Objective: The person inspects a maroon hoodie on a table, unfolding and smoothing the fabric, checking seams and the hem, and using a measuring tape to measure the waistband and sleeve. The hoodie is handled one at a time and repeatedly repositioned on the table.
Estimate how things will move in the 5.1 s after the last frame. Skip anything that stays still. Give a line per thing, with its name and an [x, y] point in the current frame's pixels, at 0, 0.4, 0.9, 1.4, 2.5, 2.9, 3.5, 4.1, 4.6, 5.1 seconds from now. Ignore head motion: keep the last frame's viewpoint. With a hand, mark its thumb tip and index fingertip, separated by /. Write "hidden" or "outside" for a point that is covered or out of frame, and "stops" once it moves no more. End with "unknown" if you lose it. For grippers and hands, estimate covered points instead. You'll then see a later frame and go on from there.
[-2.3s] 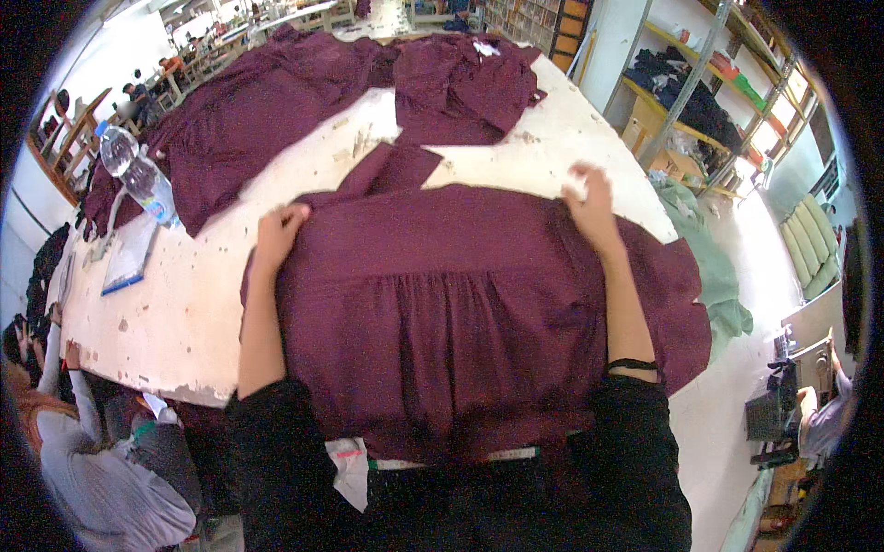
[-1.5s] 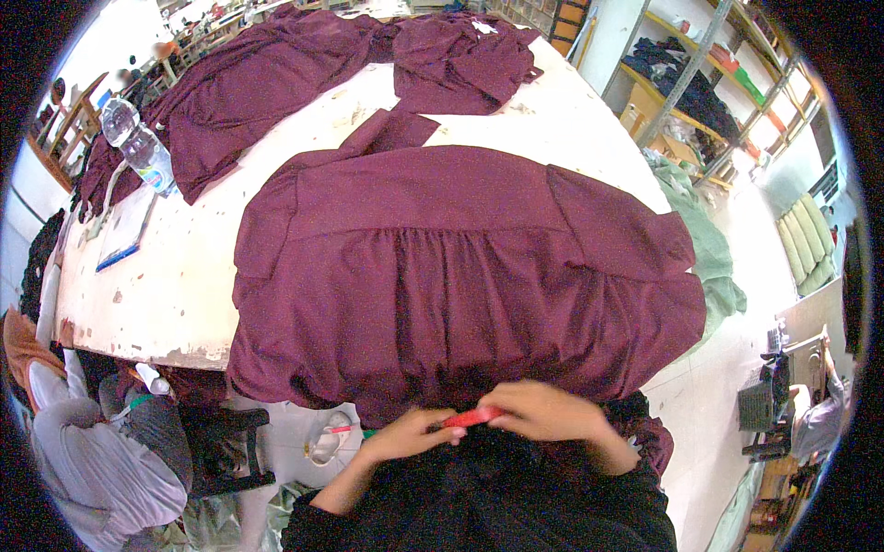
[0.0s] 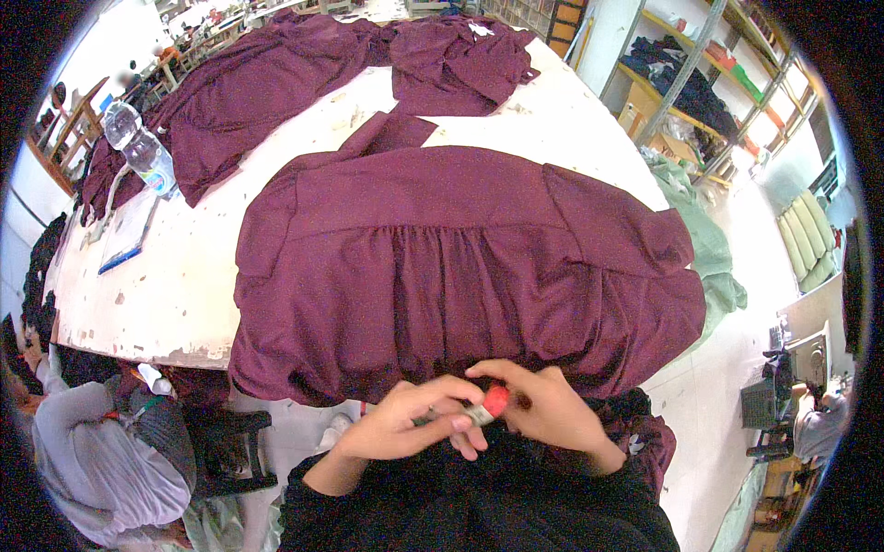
maroon hoodie with white flower: [456, 273] [456, 273] [456, 273] [456, 273] [398, 262] [405, 255] [405, 250] [450, 247] stops
multicolored measuring tape: [486, 406] [489, 393] [541, 360] [507, 370] [457, 246] [424, 225] [428, 245] [471, 166] [470, 182] [385, 352]
left hand: [465, 419]/[485, 401] [490, 408]/[509, 367] [424, 380]/[418, 359] [363, 326]/[362, 315] [281, 164]/[284, 162] [295, 197]/[292, 186] [300, 192]/[298, 192] [298, 193]/[294, 193] [297, 196]/[293, 194] [381, 365]/[376, 325]
right hand: [490, 406]/[476, 376] [549, 414]/[520, 407] [702, 326]/[711, 301] [664, 310]/[653, 293] [413, 128]/[400, 131] [328, 156]/[320, 164] [341, 183]/[339, 183] [565, 142]/[557, 148] [549, 171]/[547, 177] [425, 347]/[383, 272]

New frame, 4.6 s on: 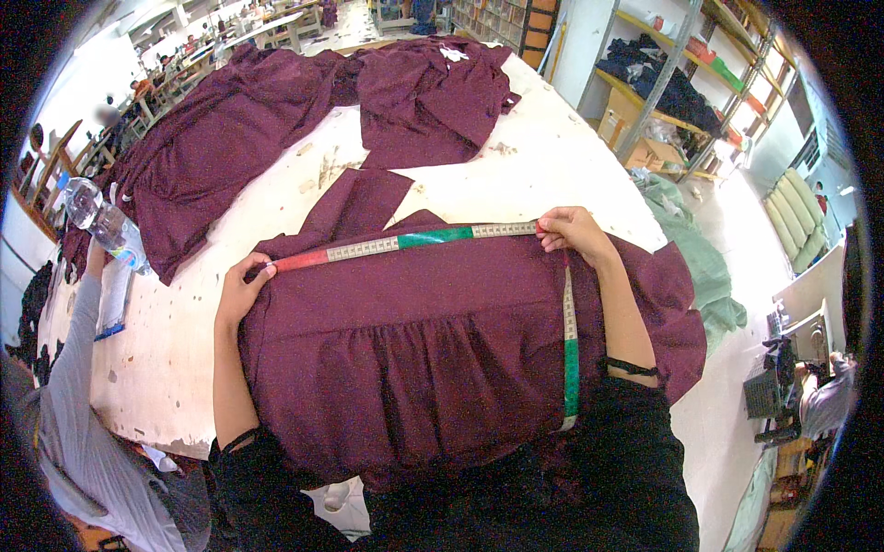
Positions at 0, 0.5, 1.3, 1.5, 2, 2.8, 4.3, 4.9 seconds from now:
maroon hoodie with white flower: [435, 338] [435, 338] [435, 338] [462, 348] [460, 340] [449, 344] [447, 365] [441, 357]
multicolored measuring tape: [456, 235] [384, 458] [456, 485] stops
left hand: [273, 269]/[269, 266] [384, 496]/[373, 457] [243, 478]/[239, 472] [276, 321]/[278, 305] [293, 287]/[290, 263] [284, 286]/[279, 261] [137, 285]/[142, 271] [212, 261]/[212, 249]
right hand: [541, 219]/[538, 225] [426, 507]/[374, 434] [591, 432]/[584, 414] [690, 272]/[692, 264] [681, 249]/[684, 249] [599, 277]/[598, 262] [734, 244]/[726, 229] [633, 251]/[632, 248]

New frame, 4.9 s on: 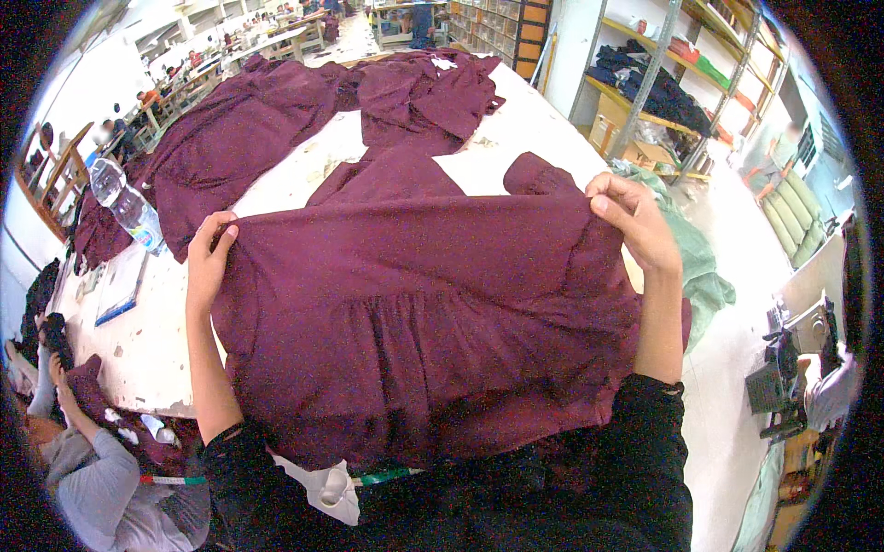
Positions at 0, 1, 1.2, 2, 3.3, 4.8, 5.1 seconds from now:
maroon hoodie with white flower: [428, 310] [440, 279] [413, 277] [422, 285] [427, 303] [419, 326] [414, 329]
left hand: [231, 228]/[231, 219] [340, 257]/[342, 260] [429, 306]/[424, 314] [446, 312]/[459, 311] [339, 263]/[345, 248] [316, 261]/[300, 182] [241, 254]/[235, 192]
right hand: [589, 201]/[590, 202] [506, 62]/[512, 56] [443, 268]/[439, 254] [485, 321]/[478, 301] [479, 350]/[479, 327] [476, 366]/[470, 344] [482, 361]/[475, 337]

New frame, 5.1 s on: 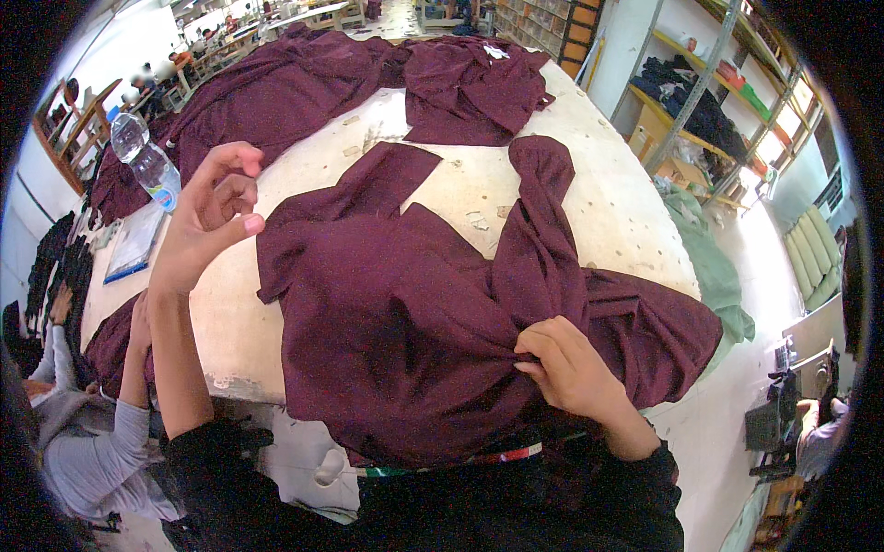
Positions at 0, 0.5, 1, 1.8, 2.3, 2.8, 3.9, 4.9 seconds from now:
maroon hoodie with white flower: [442, 324] [445, 331] [443, 333] [439, 326] [432, 330] [448, 327] [476, 294] [472, 271]
left hand: [269, 229]/[267, 158] [277, 322]/[298, 233] [360, 301]/[383, 277] [345, 435]/[332, 411] [278, 333]/[268, 312] [263, 261]/[270, 253] [493, 337]/[497, 311] [464, 92]/[457, 84]
right hand: [515, 369]/[514, 345] [516, 367]/[516, 343] [513, 366]/[512, 343] [527, 339]/[528, 316] [533, 341]/[538, 315] [537, 351]/[546, 328] [511, 340]/[521, 326] [353, 307]/[353, 289]

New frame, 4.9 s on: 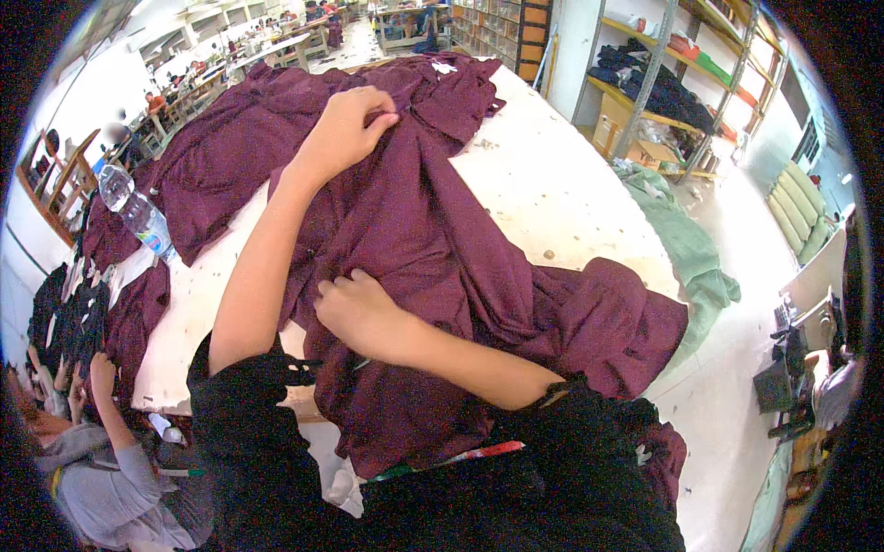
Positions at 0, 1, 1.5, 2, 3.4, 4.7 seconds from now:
maroon hoodie with white flower: [421, 276] [419, 330] [410, 332] [341, 360] [383, 323] [370, 308]
left hand: [393, 116]/[388, 110] [272, 185]/[270, 180] [233, 196]/[232, 191] unknown
right hand: [321, 322]/[320, 306] [597, 361]/[573, 370] [552, 375]/[554, 337] [609, 366]/[609, 326] [635, 232]/[630, 229] [590, 177]/[587, 180]

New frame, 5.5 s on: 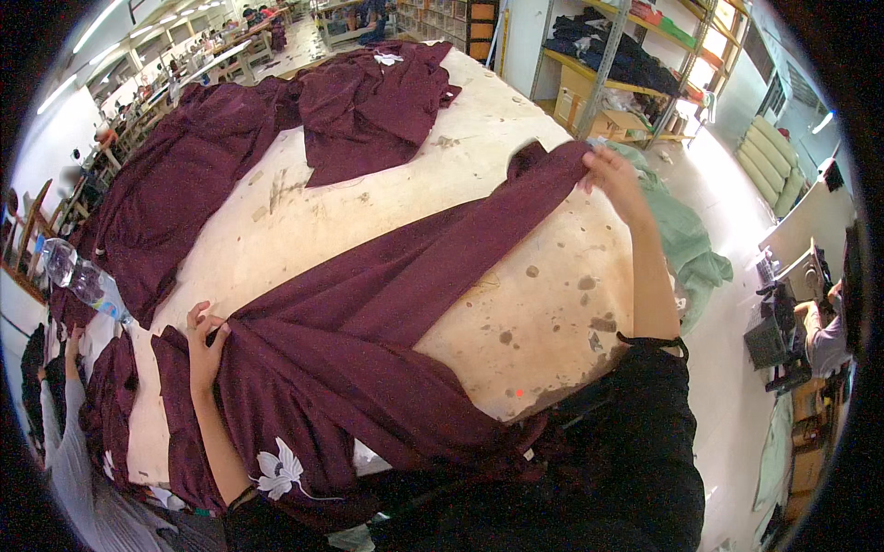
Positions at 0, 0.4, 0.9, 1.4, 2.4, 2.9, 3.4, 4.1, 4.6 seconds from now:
maroon hoodie with white flower: [345, 352] [349, 354] [351, 354] [351, 354] [346, 354] [345, 351] [338, 339] [326, 328] [306, 344]
left hand: [225, 328]/[220, 328] [223, 329]/[219, 329] [223, 327]/[219, 330] [222, 328]/[219, 329] [219, 322]/[219, 321] [228, 316]/[227, 314] [232, 320]/[230, 319] [230, 304]/[214, 278] [288, 285]/[290, 275]
right hand: [588, 156]/[581, 161] [584, 199]/[577, 205] [582, 219]/[586, 208] [555, 182]/[566, 202] [565, 433]/[572, 439] [659, 321]/[651, 313] [644, 299]/[646, 293] [447, 72]/[448, 72] [420, 253]/[454, 232]

